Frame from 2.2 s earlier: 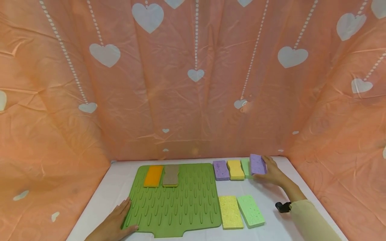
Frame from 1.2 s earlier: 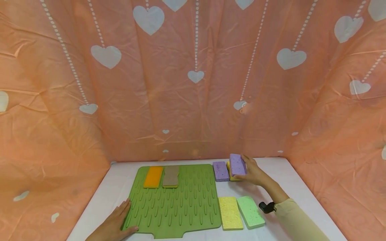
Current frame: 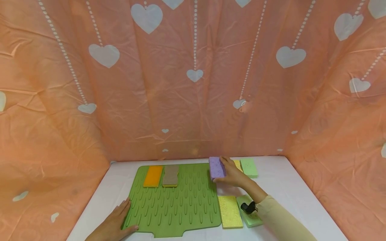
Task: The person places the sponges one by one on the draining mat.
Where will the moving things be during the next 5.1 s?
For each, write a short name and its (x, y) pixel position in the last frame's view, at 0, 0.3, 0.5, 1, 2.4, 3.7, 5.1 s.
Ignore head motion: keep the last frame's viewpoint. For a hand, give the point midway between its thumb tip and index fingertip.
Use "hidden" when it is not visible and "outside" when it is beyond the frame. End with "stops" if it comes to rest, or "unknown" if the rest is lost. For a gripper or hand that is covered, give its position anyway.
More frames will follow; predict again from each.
light purple sponge: (217, 168) (209, 169) (206, 170) (200, 171) (189, 174) stops
right hand: (216, 169) (208, 170) (204, 171) (197, 172) (186, 175) (184, 175) (207, 168)

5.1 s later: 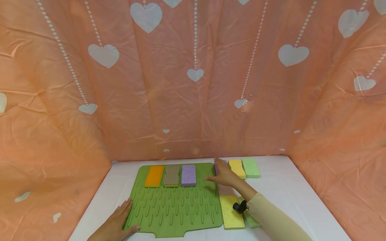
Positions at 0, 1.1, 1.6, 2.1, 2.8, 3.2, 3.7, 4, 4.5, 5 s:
right hand: (209, 168) (234, 165) (243, 166) (247, 167) (249, 167) (249, 167) (248, 168) (249, 168) (250, 169) (253, 167)

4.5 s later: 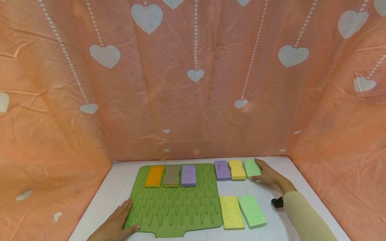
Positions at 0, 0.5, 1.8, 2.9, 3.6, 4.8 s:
pale green sponge: (252, 168) (255, 167) (245, 162) (220, 168) (210, 171) (205, 173)
right hand: (251, 169) (254, 167) (243, 163) (218, 168) (208, 171) (203, 173)

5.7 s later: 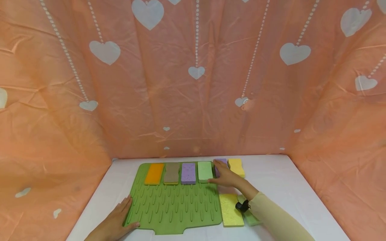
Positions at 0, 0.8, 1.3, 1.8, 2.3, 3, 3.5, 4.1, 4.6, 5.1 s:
speckled mint green sponge: (250, 217) (250, 217) (250, 217) (250, 217) (250, 217) (251, 210) (251, 210) (250, 210) (248, 204) (238, 201)
right hand: (209, 171) (226, 182) (232, 189) (241, 198) (245, 205) (248, 208) (249, 209) (249, 207) (247, 202) (238, 200)

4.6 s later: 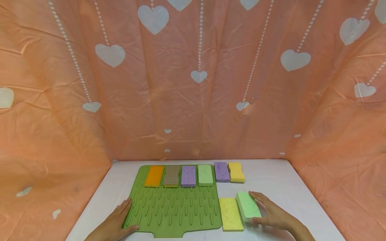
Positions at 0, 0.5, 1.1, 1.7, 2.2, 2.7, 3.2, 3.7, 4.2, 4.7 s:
speckled mint green sponge: (249, 206) (239, 204) (225, 200) (210, 199) (198, 198) (186, 199) (174, 200) (165, 201) (157, 202) (151, 203)
right hand: (247, 206) (238, 204) (224, 201) (209, 200) (195, 198) (184, 199) (172, 200) (163, 200) (156, 201) (149, 202)

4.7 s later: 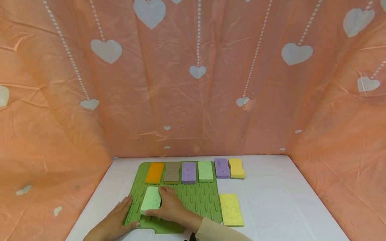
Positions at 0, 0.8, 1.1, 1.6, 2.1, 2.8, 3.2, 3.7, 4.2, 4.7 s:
right hand: (149, 199) (145, 199) (144, 199) (144, 201) (145, 199) (158, 192) (168, 189) (177, 190) (190, 188) (203, 189)

